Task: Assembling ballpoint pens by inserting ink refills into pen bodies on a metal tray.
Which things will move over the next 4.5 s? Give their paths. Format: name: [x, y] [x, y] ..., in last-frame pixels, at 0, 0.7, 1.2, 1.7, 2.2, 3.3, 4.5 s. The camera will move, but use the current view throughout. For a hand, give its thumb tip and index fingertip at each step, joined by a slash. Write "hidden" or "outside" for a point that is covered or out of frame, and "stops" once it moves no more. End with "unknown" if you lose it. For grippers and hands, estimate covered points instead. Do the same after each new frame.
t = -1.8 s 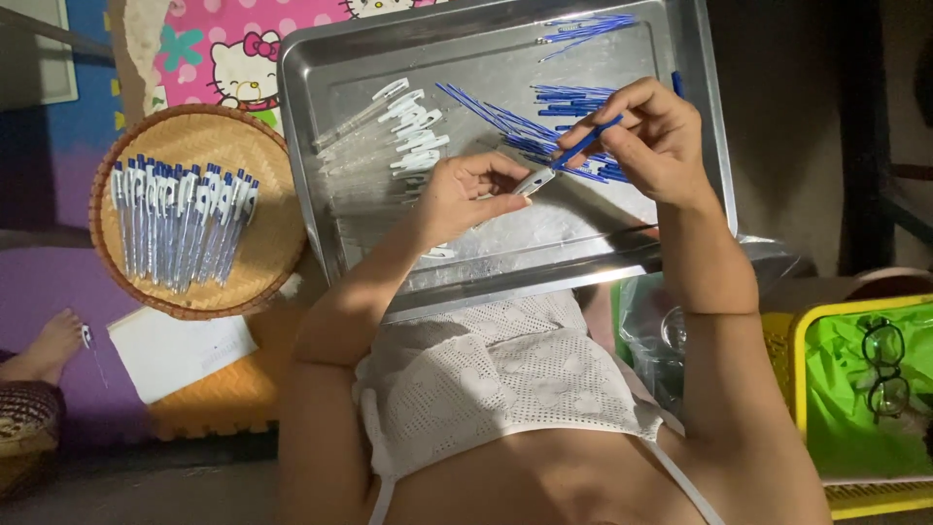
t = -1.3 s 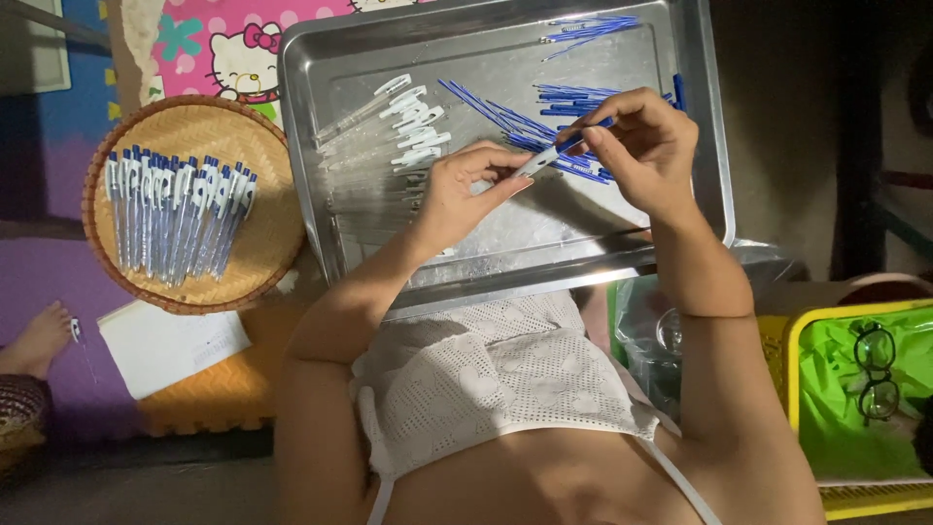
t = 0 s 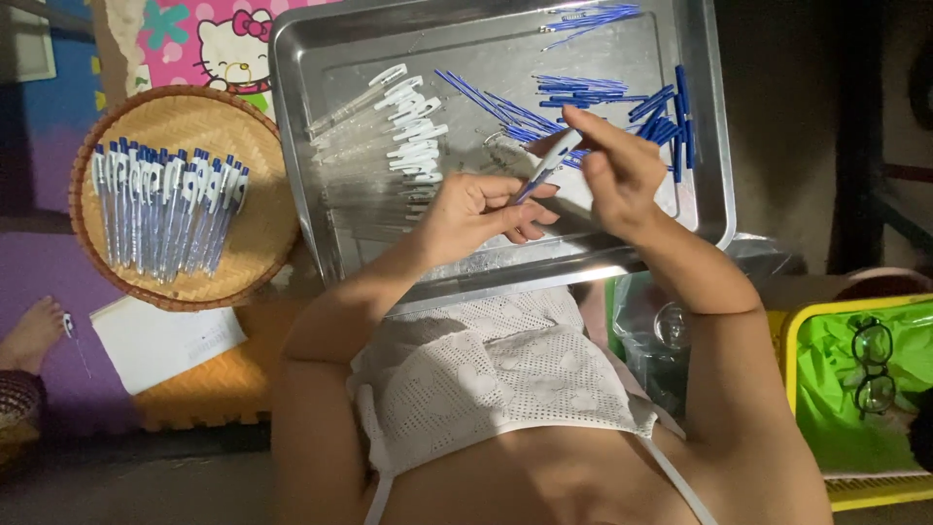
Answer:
clear pen body with white clip: [545, 166] [560, 176] [546, 154] [537, 161] [544, 154] [539, 154] [499, 132]
blue pen plunger: [601, 125] [597, 140] [585, 117] [586, 116] [587, 115] [582, 120] [557, 89]
left hand: [530, 216]/[549, 191] [540, 225]/[561, 203] [529, 191]/[537, 169] [523, 176]/[521, 172] [530, 183]/[540, 177] [531, 184]/[539, 179] [490, 169]/[504, 151]
right hand: [582, 156]/[567, 111] [606, 137]/[599, 133] [519, 168]/[512, 153] [579, 135]/[539, 174] [515, 158]/[516, 147] [511, 160]/[505, 142] [576, 128]/[564, 93]

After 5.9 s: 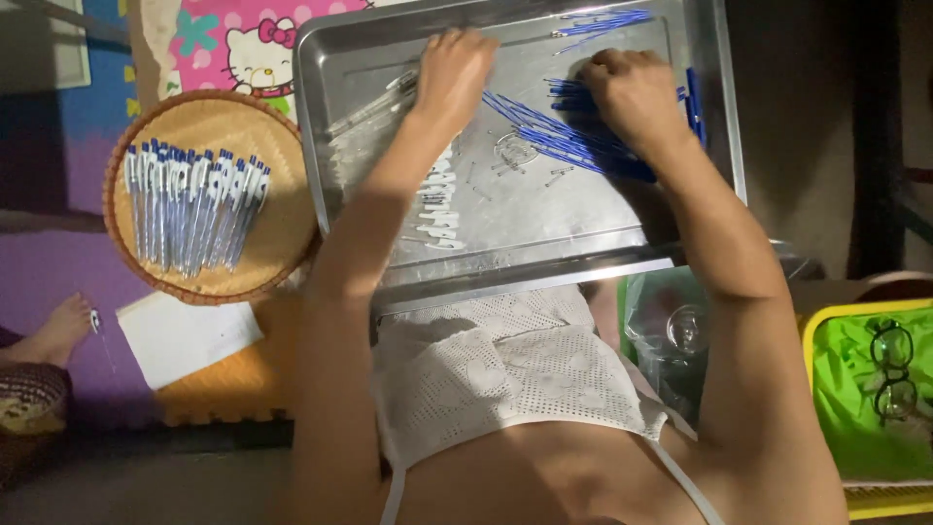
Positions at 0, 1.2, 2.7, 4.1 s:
thin blue ink refill: hidden [654, 32] [619, 152] [588, 55]
left hand: [480, 58]/[482, 61] [494, 127]/[489, 124] [526, 183]/[527, 161] [388, 91]/[381, 86]
right hand: [592, 72]/[589, 63] outside/[673, 11] [626, 157]/[639, 139] [609, 51]/[590, 42]

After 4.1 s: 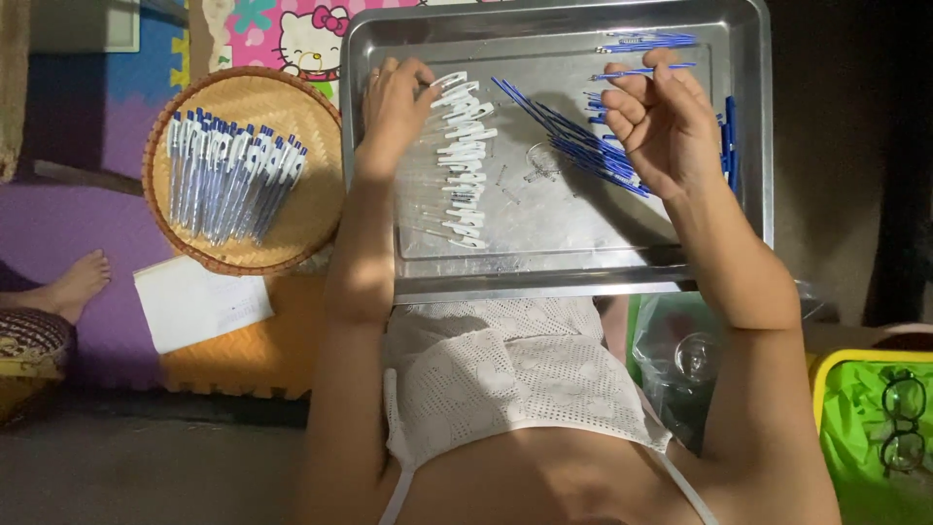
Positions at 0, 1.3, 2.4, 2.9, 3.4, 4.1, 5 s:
thin blue ink refill: [644, 71] [651, 121] hidden hidden hidden hidden hidden
clear pen body with white clip: [423, 96] [524, 125] [524, 118] [529, 124] [551, 145] [571, 179] [577, 166]
blue pen plunger: hidden hidden hidden [613, 147] [600, 147] [647, 121] [635, 111]
left hand: [432, 88]/[427, 82] [524, 135]/[528, 121] [520, 127]/[530, 103] [525, 132]/[536, 103] [542, 149]/[560, 125] [566, 195]/[581, 166] [563, 192]/[580, 164]
right hand: [666, 69]/[648, 58] [651, 124]/[645, 110] [638, 135]/[638, 120] [628, 165]/[618, 150] [609, 162]/[606, 136] [659, 111]/[661, 102] [640, 123]/[643, 87]

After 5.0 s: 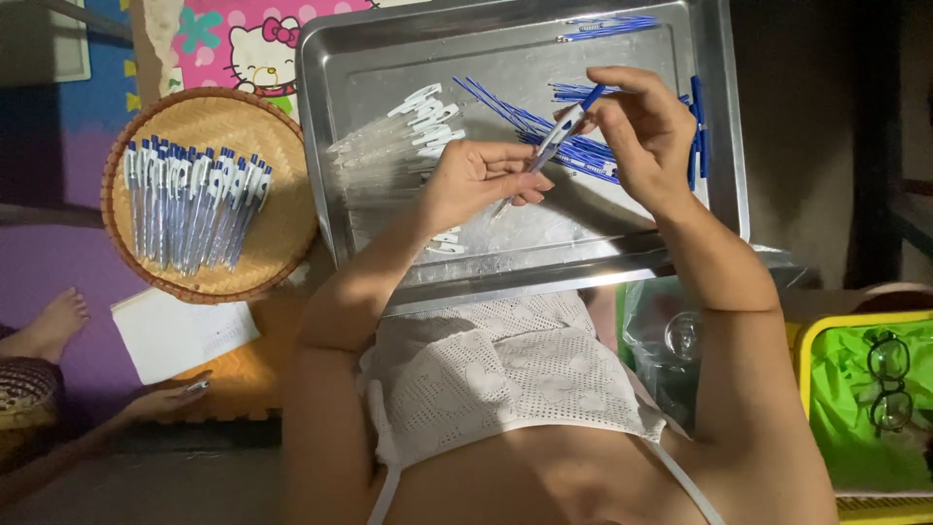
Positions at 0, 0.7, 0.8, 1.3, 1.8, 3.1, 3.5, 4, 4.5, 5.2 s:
clear pen body with white clip: [539, 157] [551, 142] [552, 139] [548, 145] [554, 128] [137, 209] hidden hidden hidden hidden
left hand: [530, 185]/[544, 155] [536, 179]/[543, 152] [537, 177]/[544, 157] [534, 165]/[530, 150] [541, 158]/[543, 129] [161, 205]/[137, 187] [458, 107]/[463, 111] [475, 95]/[472, 93] [488, 89]/[495, 74] [526, 158]/[528, 138]
right hand: [597, 110]/[596, 73] [534, 151]/[532, 100] [534, 152]/[530, 106] [599, 110]/[535, 144] [546, 138]/[542, 111] [588, 83]/[582, 52] [587, 72]/[576, 58] [566, 89]/[559, 78] [499, 102]/[499, 88] [612, 89]/[611, 78]

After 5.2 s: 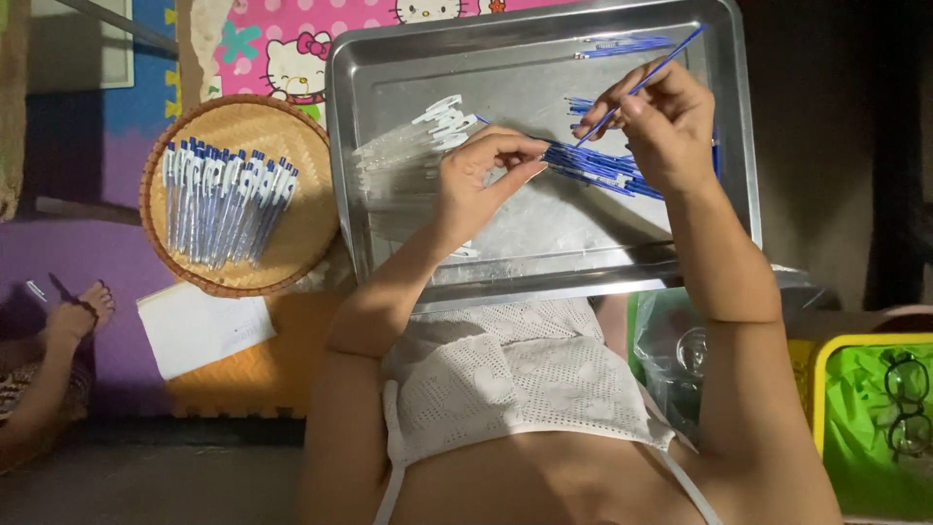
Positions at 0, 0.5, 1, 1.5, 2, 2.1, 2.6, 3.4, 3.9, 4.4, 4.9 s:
thin blue ink refill: [639, 85] [627, 122] [577, 135] [603, 78] [598, 83] [600, 83] [611, 125] hidden hidden hidden hidden
clear pen body with white clip: [414, 125] [414, 125] [414, 125] [414, 125] [416, 126] [416, 125] [482, 150] [526, 150] [494, 115] [507, 130] [545, 180]
blue pen plunger: hidden hidden hidden hidden hidden hidden hidden hidden hidden [580, 149] [616, 170]
left hand: [540, 170]/[542, 151] [542, 177]/[542, 159] [535, 163]/[529, 144] [405, 105]/[405, 101] [424, 128]/[421, 119] [420, 125]/[419, 117] [506, 167]/[504, 147] [527, 156]/[538, 137] [472, 115]/[495, 102] [492, 129]/[511, 116] [534, 187]/[548, 178]
right hand: [624, 105]/[623, 94] [599, 137]/[623, 117] [559, 150]/[565, 140] [599, 84]/[600, 72] [593, 89]/[592, 79] [595, 88]/[592, 78] [591, 133]/[602, 122] [572, 150]/[541, 91] [603, 128]/[598, 117] [591, 172]/[571, 113] [637, 159]/[634, 147]

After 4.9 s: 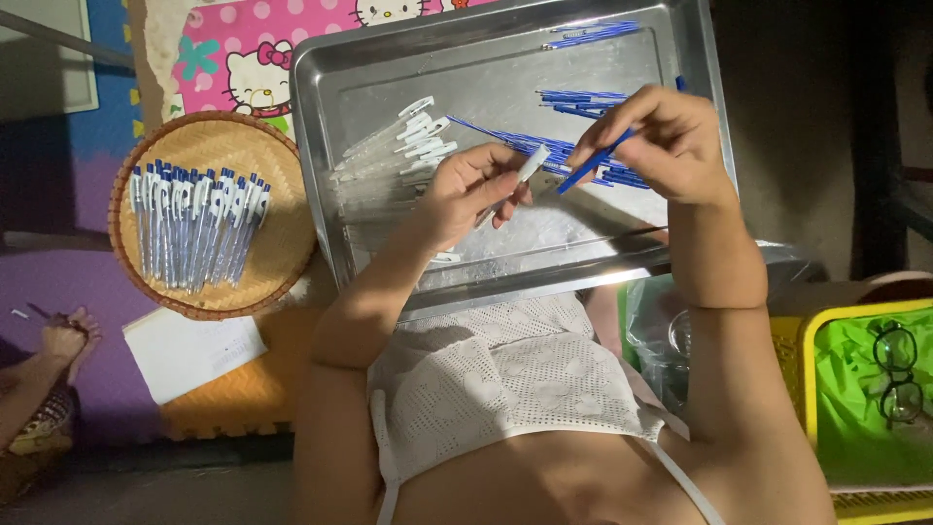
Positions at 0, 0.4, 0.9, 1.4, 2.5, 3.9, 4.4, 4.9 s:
clear pen body with white clip: [513, 184] [523, 188] [518, 188] [518, 183] [532, 164] [570, 150] [556, 140] [564, 148]
blue pen plunger: [595, 160] [595, 133] [579, 131] [566, 135] [562, 113] hidden [556, 96] hidden
left hand: [514, 182]/[528, 172] [521, 192]/[535, 178] [519, 184]/[532, 178] [522, 180]/[531, 177] [531, 189]/[548, 157] [536, 177]/[547, 167] [528, 174]/[534, 180] [535, 171]/[541, 174]
right hand: [616, 148]/[612, 136] [611, 122]/[614, 109] [581, 134]/[578, 119] [562, 146]/[556, 138] [542, 171]/[550, 95] [578, 96]/[541, 163] [519, 152]/[512, 126] [585, 79]/[522, 152]

